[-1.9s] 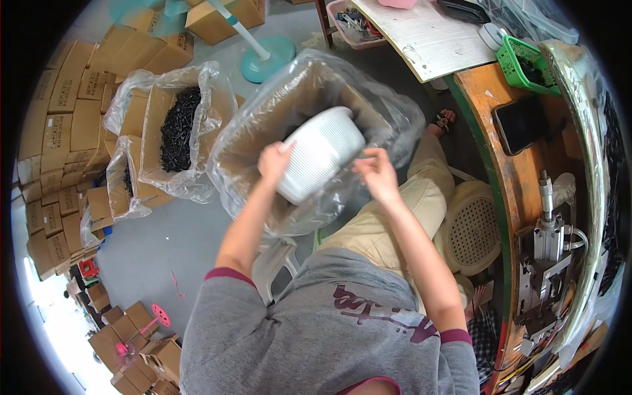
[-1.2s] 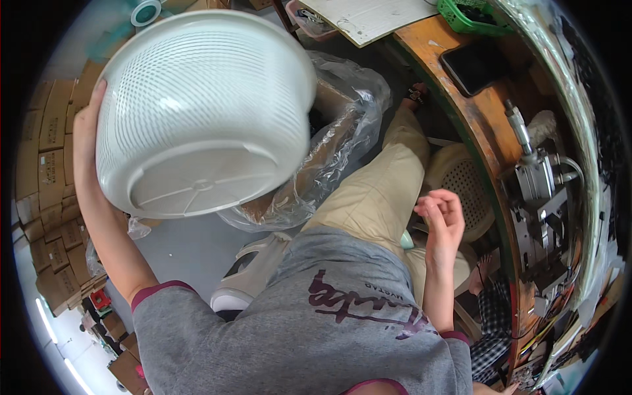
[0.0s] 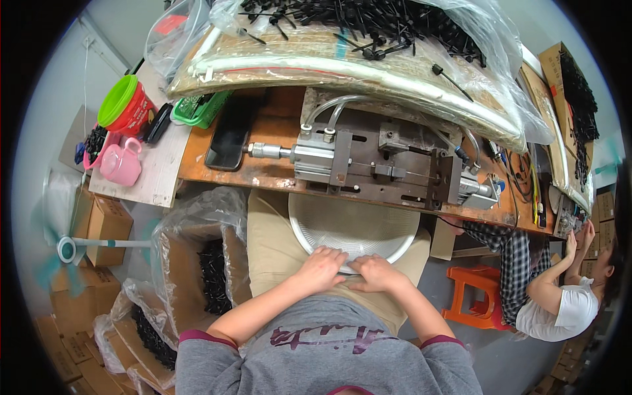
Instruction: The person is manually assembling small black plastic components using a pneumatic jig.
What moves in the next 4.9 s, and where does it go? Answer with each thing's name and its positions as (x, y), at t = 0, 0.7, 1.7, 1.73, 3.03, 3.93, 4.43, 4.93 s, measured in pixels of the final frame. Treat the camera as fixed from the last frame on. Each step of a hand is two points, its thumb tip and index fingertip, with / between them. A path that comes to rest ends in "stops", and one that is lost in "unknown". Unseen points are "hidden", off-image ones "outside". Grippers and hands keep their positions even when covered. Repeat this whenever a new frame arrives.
black plastic wand: (449, 80) (422, 74) (385, 174) (384, 174) (386, 166) (367, 224) (367, 224) hidden
black plastic wand: hidden hidden (405, 49) (408, 49) (385, 161) (387, 176) (387, 171) hidden
black plastic wand: hidden hidden hidden hidden (378, 151) (332, 148) (364, 172) (388, 168)
black plastic wand: hidden hidden hidden hidden (413, 58) (413, 58) (413, 58) (431, 65)
left hand: (343, 278)/(345, 259) (409, 56)/(403, 42) (394, 48)/(394, 42) (396, 46)/(395, 40) (361, 171)/(377, 154) (346, 188)/(346, 149) (362, 224)/(363, 190) (380, 215)/(384, 201)
right hand: (353, 281)/(351, 267) (422, 76)/(443, 84) (391, 218)/(390, 202) (391, 217)/(390, 202) (387, 213)/(386, 198) (388, 216)/(391, 203) (416, 115)/(422, 105) (430, 52)/(431, 49)

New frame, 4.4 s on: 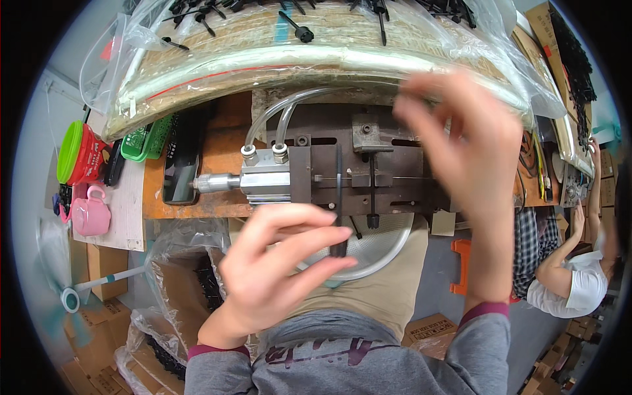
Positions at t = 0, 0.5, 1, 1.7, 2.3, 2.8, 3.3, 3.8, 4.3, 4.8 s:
black plastic wand: (339, 202) (375, 175) (381, 196) hidden hidden hidden hidden hidden hidden hidden
black plastic wand: (381, 20) (421, 30) (457, 154) (379, 174) hidden hidden hidden hidden hidden hidden
black plastic wand: (298, 29) (298, 29) (298, 29) (320, 56) (318, 191) (336, 191) (375, 188) (374, 173) (373, 167) hidden
clump of black plastic wands: outside outside outside outside outside outside (355, 7) (364, 15) stops
black plastic wand: hidden hidden hidden hidden hidden hidden hidden hidden (454, 17) (460, 140)
left hand: (345, 265)/(340, 229) (371, 232)/(374, 217) (363, 155)/(358, 128) (330, 103)/(334, 66) (321, 254)/(320, 225) (336, 255)/(336, 230) (371, 250)/(376, 232) (371, 233)/(373, 220) (374, 230)/(374, 215) (389, 226)/(400, 186)
right hand: (407, 107)/(414, 91) (416, 13)/(418, 9) (451, 185)/(457, 153) (389, 234)/(382, 216) outside outside (385, 16)/outside (425, 42)/(440, 2) (457, 33)/outside (458, 133)/(453, 132)

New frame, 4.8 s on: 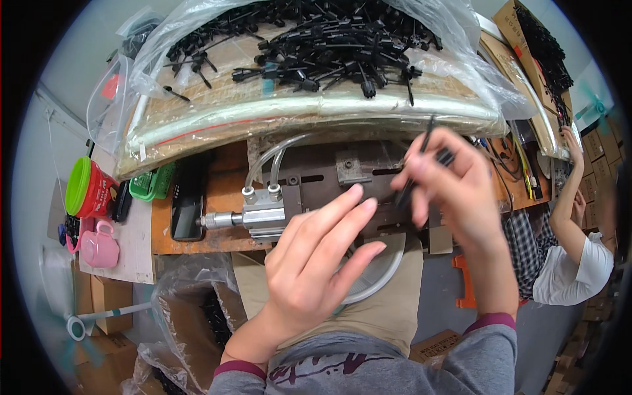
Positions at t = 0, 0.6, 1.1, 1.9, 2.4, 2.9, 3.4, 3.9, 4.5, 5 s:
clump of black plastic wands: (331, 57) (331, 57) (331, 57) (331, 57) (331, 57) (331, 57) (331, 57) (332, 59) (335, 72) (335, 72)
black plastic wand: (417, 163) (355, 207) (358, 220) hidden hidden hidden hidden hidden hidden hidden
black plastic wand: hidden (391, 226) (396, 257) (356, 206) hidden hidden hidden hidden hidden hidden
black plastic wand: (442, 158) (438, 216) (420, 238) (417, 231) (354, 203) (357, 213) hidden hidden hidden hidden
handful of black plastic wands: hidden hidden hidden hidden hidden hidden hidden hidden (434, 23) (397, 227)
left hand: (369, 246)/(369, 210) (356, 259)/(359, 242) (383, 296)/(395, 274) (361, 259)/(361, 240) (293, 44)/(287, 13) (325, 29)/(317, 21) (354, 257)/(357, 237) (360, 255)/(361, 241) (359, 255)/(359, 242) (348, 256)/(357, 215)
right hand: (414, 158)/(412, 157) (427, 227)/(427, 205) (425, 225)/(418, 215) (407, 264)/(421, 233) (371, 252)/(368, 244) (365, 260)/(370, 240) (318, 28)/(315, 19) (331, 25)/(347, 6) (426, 12)/(420, 11) (393, 219)/(385, 213)

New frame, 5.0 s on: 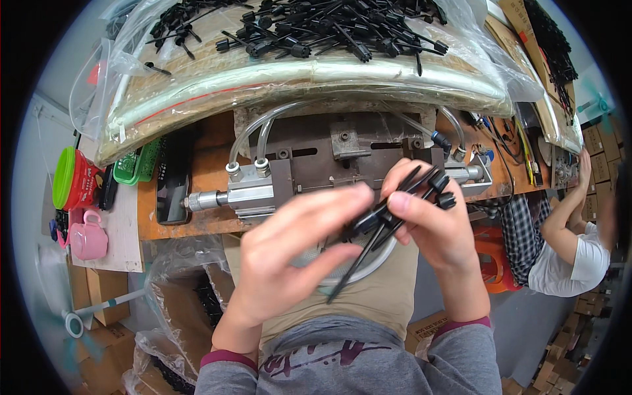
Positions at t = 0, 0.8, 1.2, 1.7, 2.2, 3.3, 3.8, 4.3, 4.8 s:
handful of black plastic wands: (400, 207) (404, 230) (405, 230) (406, 227) (410, 237) (475, 219) (432, 240) (432, 235) (448, 220)
black plastic wand: hidden hidden hidden hidden hidden (353, 180) (355, 196) hidden hidden
black plastic wand: hidden hidden hidden hidden hidden hidden (405, 224) (342, 209) (354, 181)
left hand: (344, 239)/(355, 193) (366, 252)/(379, 225) (374, 257)/(384, 224) (369, 251)/(382, 224) (377, 270)/(390, 241) (361, 235)/(358, 221) (399, 270)/(403, 223) (370, 268)/(365, 229) (355, 232)/(357, 216)
right hand: (396, 198)/(386, 191) (393, 229)/(384, 213) (397, 231)/(391, 214) (393, 233)/(384, 215) (393, 246)/(390, 230) (484, 222)/(492, 208) (402, 250)/(429, 251) (406, 249)/(429, 237) (444, 222)/(445, 212)

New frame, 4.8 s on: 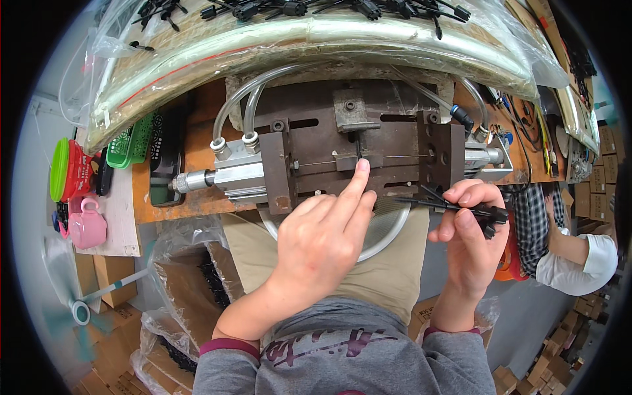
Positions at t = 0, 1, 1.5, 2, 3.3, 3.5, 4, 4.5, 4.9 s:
handful of black plastic wands: (466, 209) (492, 209) (427, 213) (455, 208) hidden hidden hidden hidden hidden
black plastic wand: hidden (359, 162) (361, 176) hidden hidden hidden hidden hidden hidden
black plastic wand: hidden hidden (414, 230) (352, 161) hidden hidden hidden hidden hidden
black plastic wand: hidden hidden hidden hidden (382, 183) (360, 162) (357, 163) hidden hidden
black plastic wand: hidden hidden hidden hidden (457, 174) (467, 190) (429, 184) (357, 154) (359, 177)
black plastic wand: hidden hidden hidden hidden hidden hidden hidden (287, 10) (287, 35)
left hand: (359, 214)/(362, 197) (359, 225)/(361, 207) (393, 266)/(397, 227) (359, 225)/(362, 204) (371, 251)/(379, 225) (361, 226)/(364, 205) (369, 230)/(367, 205) (306, 11)/outside (295, 64)/(285, 33)
right hand: (462, 211)/(463, 199) (474, 201)/(490, 191) (410, 230)/(412, 202) (435, 194)/(445, 178) (402, 214)/(419, 201) (435, 211)/(463, 179) (411, 224)/(426, 204) (374, 215)/(371, 205) (393, 188)/(401, 158)

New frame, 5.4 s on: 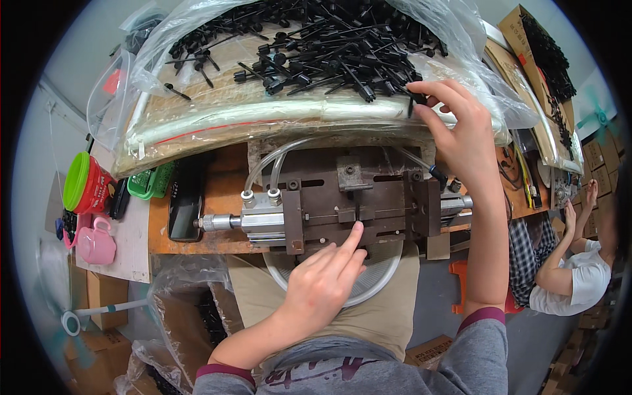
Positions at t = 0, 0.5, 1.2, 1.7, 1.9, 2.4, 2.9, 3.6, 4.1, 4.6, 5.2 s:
black plastic wand: (417, 95) (425, 174) (357, 211) hidden hidden hidden hidden hidden hidden hidden hidden
black plastic wand: hidden hidden (359, 90) (362, 205) (360, 210) (358, 201) (357, 206) hidden hidden hidden hidden
handful of black plastic wands: hidden hidden hidden hidden (388, 55) (412, 37) (454, 39) (437, 225) (430, 237) (417, 245) (459, 242)
black plastic wand: hidden hidden hidden hidden hidden hidden hidden hidden hidden (387, 258) (357, 217)
left hand: (359, 268)/(357, 253) (363, 267)/(363, 244) (375, 102)/(361, 86) (353, 250)/(367, 224) (357, 269)/(365, 249) (359, 259)/(360, 245) (370, 267)/(369, 234) (354, 269)/(356, 255) (376, 278)/(376, 244) (369, 287)/(382, 271) (358, 270)/(359, 255)
right hand: (420, 107)/(418, 88) (418, 209)/(424, 190) (371, 263)/(368, 248) (392, 88)/(402, 56) (380, 76)/(385, 50) (398, 49)/(401, 38) (450, 29)/(439, 29) (432, 227)/(432, 217) (429, 230)/(426, 227) (401, 248)/(397, 240) (437, 236)/(447, 225)

